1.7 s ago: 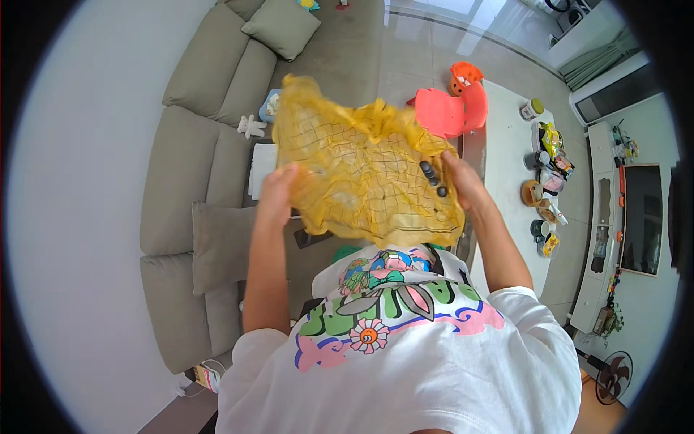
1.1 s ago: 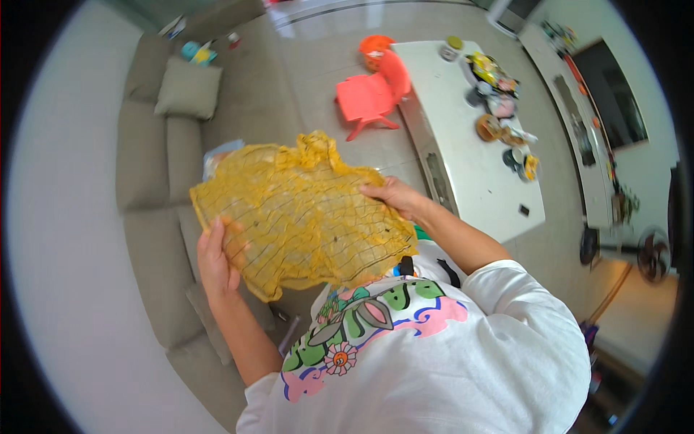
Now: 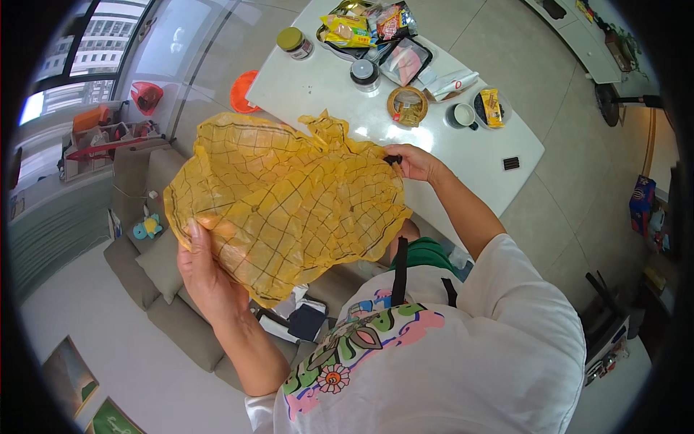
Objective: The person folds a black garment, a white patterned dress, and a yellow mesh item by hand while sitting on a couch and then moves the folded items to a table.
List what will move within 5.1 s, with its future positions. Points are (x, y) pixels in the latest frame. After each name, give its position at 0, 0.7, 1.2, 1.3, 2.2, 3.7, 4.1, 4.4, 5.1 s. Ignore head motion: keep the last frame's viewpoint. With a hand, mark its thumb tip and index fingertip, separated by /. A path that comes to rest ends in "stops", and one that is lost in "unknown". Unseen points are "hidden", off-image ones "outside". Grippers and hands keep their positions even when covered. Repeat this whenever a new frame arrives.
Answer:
yellow plastic grid sheet: (287, 206) (275, 215) (261, 238) (262, 238) (280, 244) (270, 166) (254, 206) (261, 216) (261, 240)
left hand: (193, 227)/(203, 206) (163, 254)/(171, 239) (197, 273)/(203, 258) (203, 274)/(208, 260) (252, 260)/(256, 253) (259, 198)/(266, 188) (194, 256)/(197, 237) (175, 292)/(177, 275) (210, 312)/(202, 303)
right hand: (388, 151)/(378, 153) (394, 150)/(388, 147) (413, 112)/(414, 110) (419, 112)/(421, 108) (358, 103)/(356, 99) (405, 147)/(404, 139) (324, 161)/(316, 159) (357, 96)/(348, 98) (299, 128)/(290, 109)

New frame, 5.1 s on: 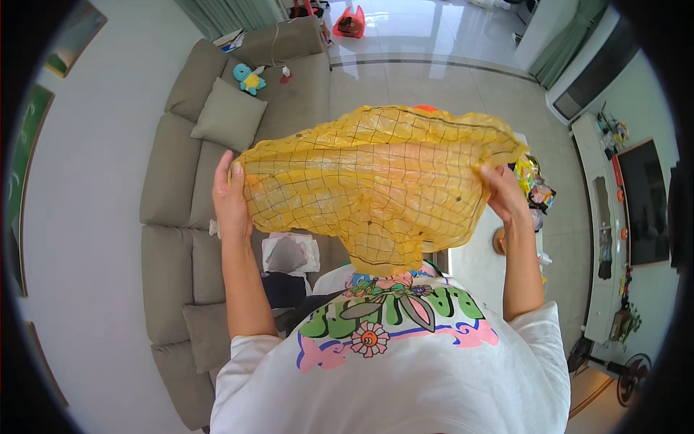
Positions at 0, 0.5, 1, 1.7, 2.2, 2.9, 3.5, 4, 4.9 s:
yellow plastic grid sheet: (374, 184) (386, 186) (372, 176) (352, 171) (388, 129) (381, 133) (388, 168) (401, 183) (392, 162)
left hand: (239, 166)/(241, 153) (274, 175)/(275, 156) (286, 201)/(289, 191) (244, 145)/(248, 137) (224, 120)/(258, 106) (350, 140)/(365, 139) (362, 170)/(350, 131) (352, 169)/(357, 156) (349, 170)/(355, 157)
right hand: (480, 169)/(476, 154) (503, 152)/(507, 129) (488, 183)/(485, 177) (490, 186)/(490, 175) (420, 156)/(409, 145) (436, 152)/(427, 141) (430, 167)/(430, 137) (434, 179)/(437, 154) (443, 184)/(435, 173)

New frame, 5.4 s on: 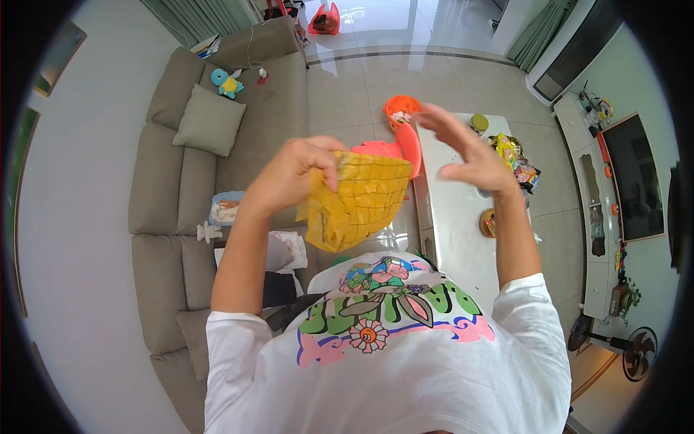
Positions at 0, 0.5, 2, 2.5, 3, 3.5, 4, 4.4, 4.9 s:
yellow plastic grid sheet: (356, 197) (381, 149) (407, 181) (417, 219) (401, 241) (445, 246) (470, 233) hidden hidden
left hand: (337, 181)/(332, 187) (364, 153)/(369, 135) (395, 173)/(398, 161) (405, 201)/(416, 200) (399, 237)/(401, 236) (443, 243)/(441, 241) (470, 242)/(463, 241) (469, 253)/(467, 253) (382, 270)/(381, 269)
right hand: (429, 167)/(422, 122) (402, 155)/(399, 152) (411, 187)/(407, 179) (429, 227)/(428, 228) (451, 251)/(476, 227) (478, 238)/(480, 232) (476, 243)/(482, 232) (478, 259)/(488, 249) (515, 246)/(522, 232)

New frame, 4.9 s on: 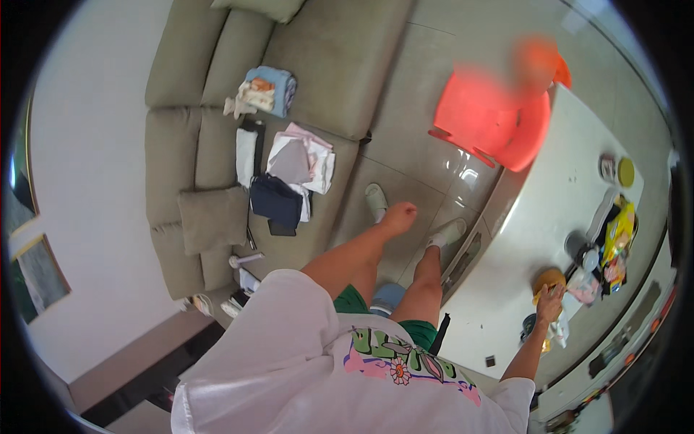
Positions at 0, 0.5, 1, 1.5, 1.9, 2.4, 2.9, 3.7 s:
stack of folded dark clothes: (276, 200) (276, 200) (276, 200) (276, 200) (277, 208) (272, 211) (271, 200) (269, 213)
stack of folded pink and white clothes: (300, 158) (300, 158) (300, 158) (300, 158) (300, 158) (328, 167) (356, 164) (338, 177)
left hand: (416, 213)/(416, 210) (366, 232)/(368, 233) (377, 249)/(380, 251) (381, 246)/(374, 258) (367, 227)/(370, 234) (364, 215)/(367, 217) (360, 217)/(368, 216) (357, 230)/(365, 225)
right hand: (547, 286)/(563, 279) (239, 336)/(219, 324) (196, 264)/(179, 277) (410, 150)/(412, 124) (388, 162)/(380, 134) (403, 153)/(396, 120) (403, 161)/(413, 124) (398, 167)/(401, 160)

